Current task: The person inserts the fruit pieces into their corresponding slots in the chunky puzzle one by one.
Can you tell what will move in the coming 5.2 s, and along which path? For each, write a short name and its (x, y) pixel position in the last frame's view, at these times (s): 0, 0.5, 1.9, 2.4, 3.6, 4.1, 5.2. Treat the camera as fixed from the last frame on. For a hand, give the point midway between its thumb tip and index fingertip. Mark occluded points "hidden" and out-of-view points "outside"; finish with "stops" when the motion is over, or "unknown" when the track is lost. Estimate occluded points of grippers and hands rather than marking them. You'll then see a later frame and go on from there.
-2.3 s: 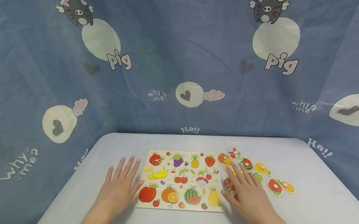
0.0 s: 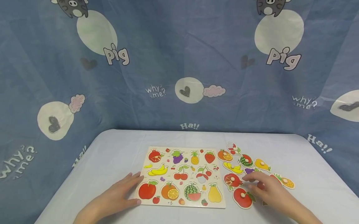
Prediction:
red cherry puzzle piece: (262, 191) (262, 191) (261, 192) (262, 192) (252, 183) (244, 183) (227, 180)
right hand: (238, 183) (246, 188) (255, 193) (257, 193) (246, 186) (238, 186) (223, 182)

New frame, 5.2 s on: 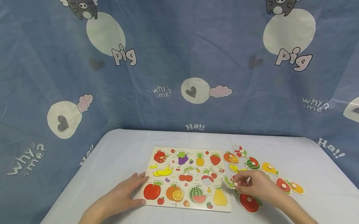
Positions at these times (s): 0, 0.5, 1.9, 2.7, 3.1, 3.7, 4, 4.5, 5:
red cherry puzzle piece: (233, 183) (227, 183) (206, 177) (193, 175) (189, 174) stops
right hand: (229, 185) (222, 186) (201, 178) (188, 174) (184, 173) (180, 173) (179, 174) (179, 173) (182, 171)

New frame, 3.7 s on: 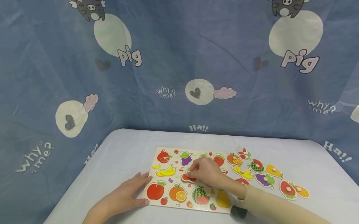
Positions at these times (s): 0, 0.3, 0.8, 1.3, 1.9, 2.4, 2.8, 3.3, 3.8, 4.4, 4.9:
right hand: (183, 174) (183, 174) (183, 174) (186, 171) (193, 173) (203, 175) (216, 175) (231, 170) (236, 169) (234, 170) (235, 172)

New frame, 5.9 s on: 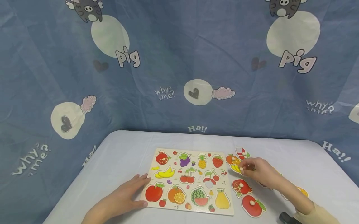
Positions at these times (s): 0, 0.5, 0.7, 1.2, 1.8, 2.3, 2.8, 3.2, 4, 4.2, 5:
yellow banana puzzle piece: (240, 169) (233, 169) (230, 169) (221, 168) (209, 166) (200, 168) (192, 169) (184, 171) (169, 174) (167, 174) (162, 174)
right hand: (234, 171) (228, 169) (225, 168) (216, 168) (205, 166) (196, 167) (188, 168) (181, 171) (167, 173) (165, 172) (160, 173)

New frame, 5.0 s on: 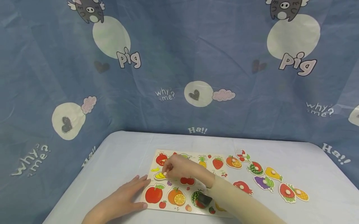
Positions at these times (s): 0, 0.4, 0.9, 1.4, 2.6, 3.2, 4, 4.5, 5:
right hand: (160, 174) (159, 175) (161, 173) (166, 173) (187, 169) (203, 169) (221, 176) (227, 183) (234, 186)

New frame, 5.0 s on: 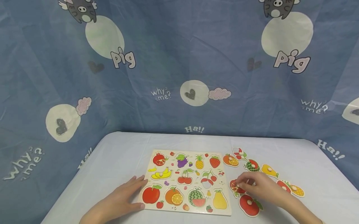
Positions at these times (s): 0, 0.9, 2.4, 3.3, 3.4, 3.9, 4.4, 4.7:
red pomegranate puzzle piece: (238, 187) (238, 186) (235, 180) (224, 174) (223, 173) (215, 172) (207, 169) (202, 167)
right hand: (231, 185) (232, 187) (228, 180) (218, 174) (216, 174) (210, 172) (201, 169) (196, 166)

